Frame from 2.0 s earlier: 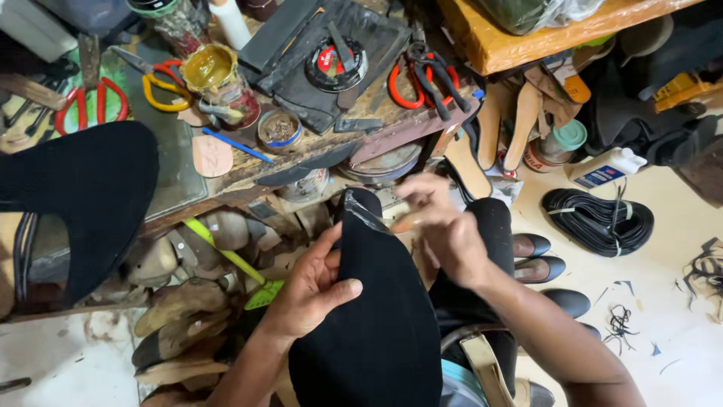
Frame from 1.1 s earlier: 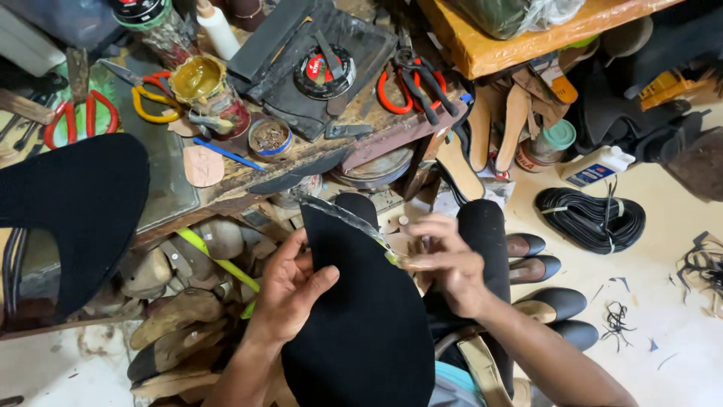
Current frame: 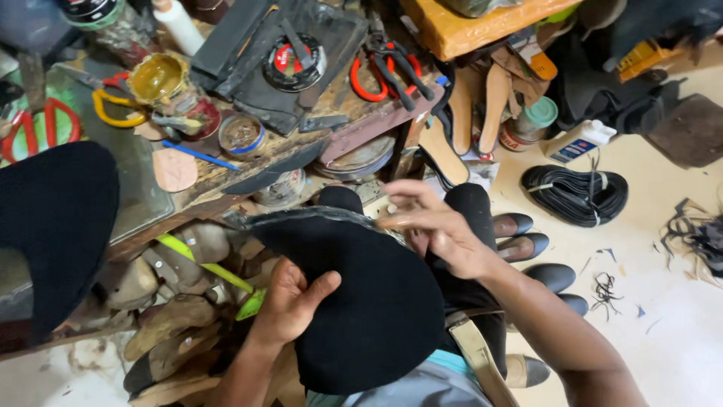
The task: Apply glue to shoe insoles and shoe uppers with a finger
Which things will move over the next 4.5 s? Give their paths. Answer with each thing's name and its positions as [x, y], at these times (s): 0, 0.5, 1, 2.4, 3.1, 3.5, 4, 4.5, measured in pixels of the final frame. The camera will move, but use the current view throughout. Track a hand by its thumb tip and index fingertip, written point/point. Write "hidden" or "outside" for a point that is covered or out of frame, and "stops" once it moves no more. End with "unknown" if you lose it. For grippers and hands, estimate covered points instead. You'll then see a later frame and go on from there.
black shoe upper: [364, 296] [344, 277] [335, 274] [336, 272] [332, 279] [359, 297] [377, 306] [355, 288]
left hand: [336, 276]/[294, 293] [316, 261]/[270, 296] [293, 258]/[266, 285] [297, 257]/[289, 243] [300, 267]/[265, 293] [339, 280]/[326, 239] [365, 306]/[344, 227] [337, 273]/[310, 219]
right hand: [437, 234]/[389, 220] [437, 248]/[389, 240] [444, 260]/[403, 232] [421, 232]/[373, 224] [425, 238]/[398, 244] [397, 242]/[372, 238] [372, 230]/[347, 217] [379, 217]/[367, 183]

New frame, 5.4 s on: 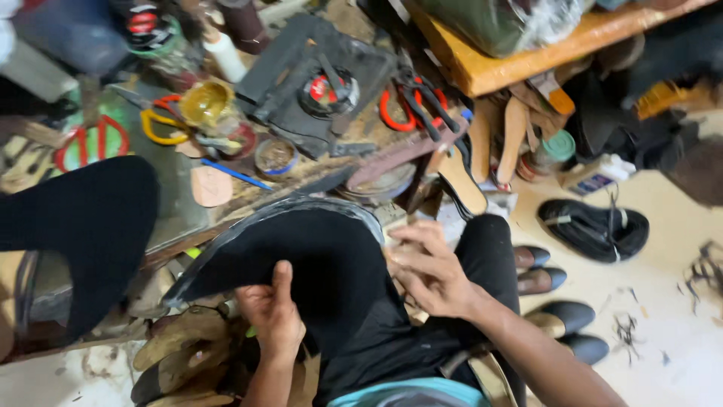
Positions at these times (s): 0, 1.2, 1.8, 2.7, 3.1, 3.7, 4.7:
black shoe upper: [316, 260] [222, 266] [240, 253] [301, 253] [294, 252] [296, 252] [287, 236]
left hand: [288, 267]/[266, 256] [234, 297]/[237, 293] [264, 286]/[253, 261] [315, 301]/[295, 266] [309, 296]/[295, 265] [315, 291]/[302, 260] [311, 275]/[296, 250]
right hand: [400, 268]/[387, 249] [138, 70]/[148, 66] [251, 132]/[255, 161] [405, 214]/[354, 215] [432, 218]/[385, 241] [430, 252]/[385, 258] [409, 287]/[380, 253]

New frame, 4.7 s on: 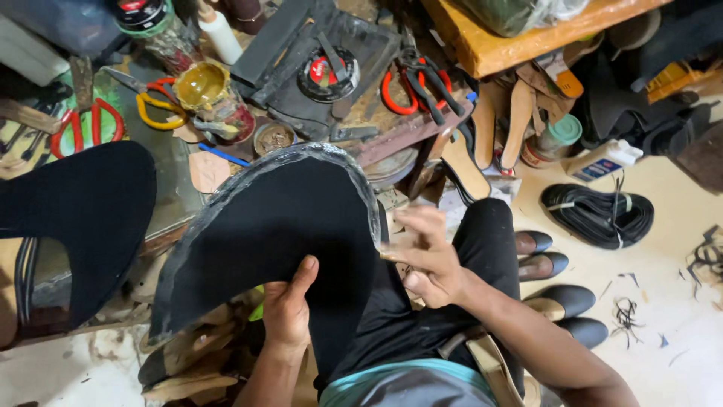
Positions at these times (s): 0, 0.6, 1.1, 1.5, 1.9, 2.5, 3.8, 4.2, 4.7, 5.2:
black shoe upper: [288, 220] [285, 214] [274, 212] [268, 209] [236, 222] [167, 246] [256, 198] [250, 189] [246, 178] [254, 164]
left hand: [313, 260]/[297, 234] [310, 255]/[305, 237] [303, 254]/[288, 233] [297, 244]/[279, 225] [301, 263]/[301, 251] [242, 277]/[228, 324] [322, 258]/[314, 297] [319, 244]/[303, 294] [316, 239]/[331, 238] [328, 228]/[344, 254]
right hand: [413, 271]/[383, 237] [401, 284]/[371, 237] [396, 261]/[374, 255] [380, 263]/[364, 256] [342, 270]/[349, 218] [113, 76]/[220, 110] [396, 248]/[354, 211] [407, 290]/[364, 260] [393, 303]/[372, 292] [387, 273]/[371, 254]

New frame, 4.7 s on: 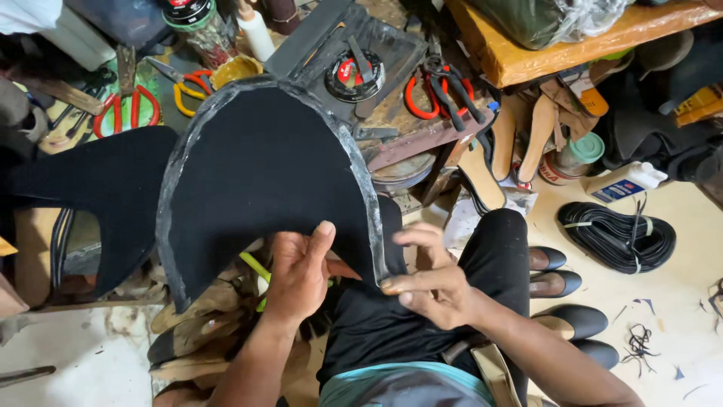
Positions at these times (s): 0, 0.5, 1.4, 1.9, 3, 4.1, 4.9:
black shoe upper: [269, 167] [278, 154] [283, 153] [303, 157] [317, 198] [338, 223] [354, 258]
left hand: [330, 231]/[344, 232] [342, 221]/[355, 247] [353, 217]/[354, 266] [357, 224]/[349, 265] [349, 240]/[343, 213] [339, 247]/[344, 258] [344, 272]/[325, 285]
right hand: [399, 298]/[379, 286] [395, 269]/[381, 249] [401, 260]/[382, 246] [409, 231]/[389, 223] [411, 240]/[399, 223] [437, 240]/[419, 218] [445, 218]/[439, 183]

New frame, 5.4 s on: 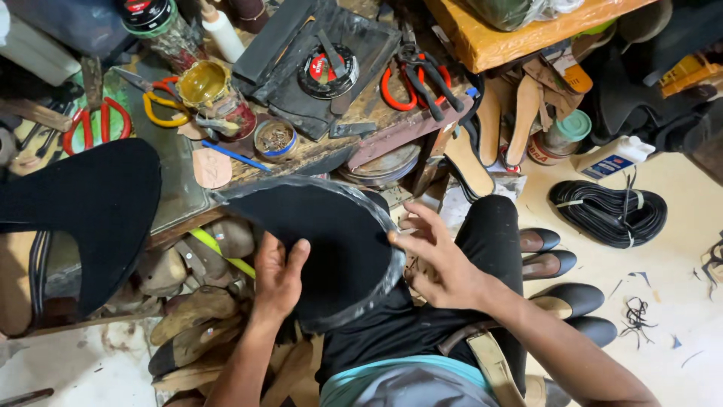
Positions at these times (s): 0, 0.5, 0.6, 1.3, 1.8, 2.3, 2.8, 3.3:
black shoe upper: [328, 243] [344, 266] [350, 274] [373, 304] [367, 290] [372, 305] [355, 278] [332, 255]
left hand: [298, 243]/[294, 222] [315, 264]/[300, 223] [327, 268]/[313, 219] [349, 292]/[342, 223] [337, 290]/[328, 227] [357, 294]/[346, 226] [341, 265]/[332, 214] [313, 253]/[303, 219]
right hand: [414, 271]/[390, 227] [402, 251]/[378, 234] [401, 247]/[377, 233] [386, 213]/[359, 201] [408, 211]/[390, 195] [413, 232]/[383, 210] [420, 215]/[387, 224] [445, 270]/[425, 279]

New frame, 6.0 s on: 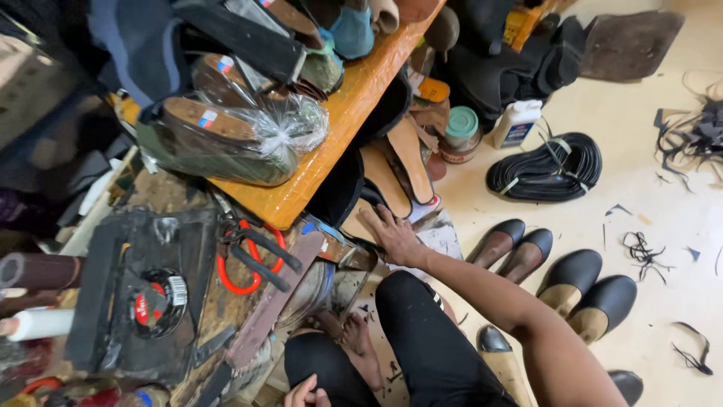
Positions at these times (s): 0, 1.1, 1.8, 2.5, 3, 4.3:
stack of tan insoles: [364, 223] [409, 269] outside outside outside outside
stack of tan insoles: hidden [404, 282] outside outside outside [433, 263]
right hand: [387, 256]/[362, 211] [447, 329]/[438, 256] outside outside outside [462, 305]/[458, 245]

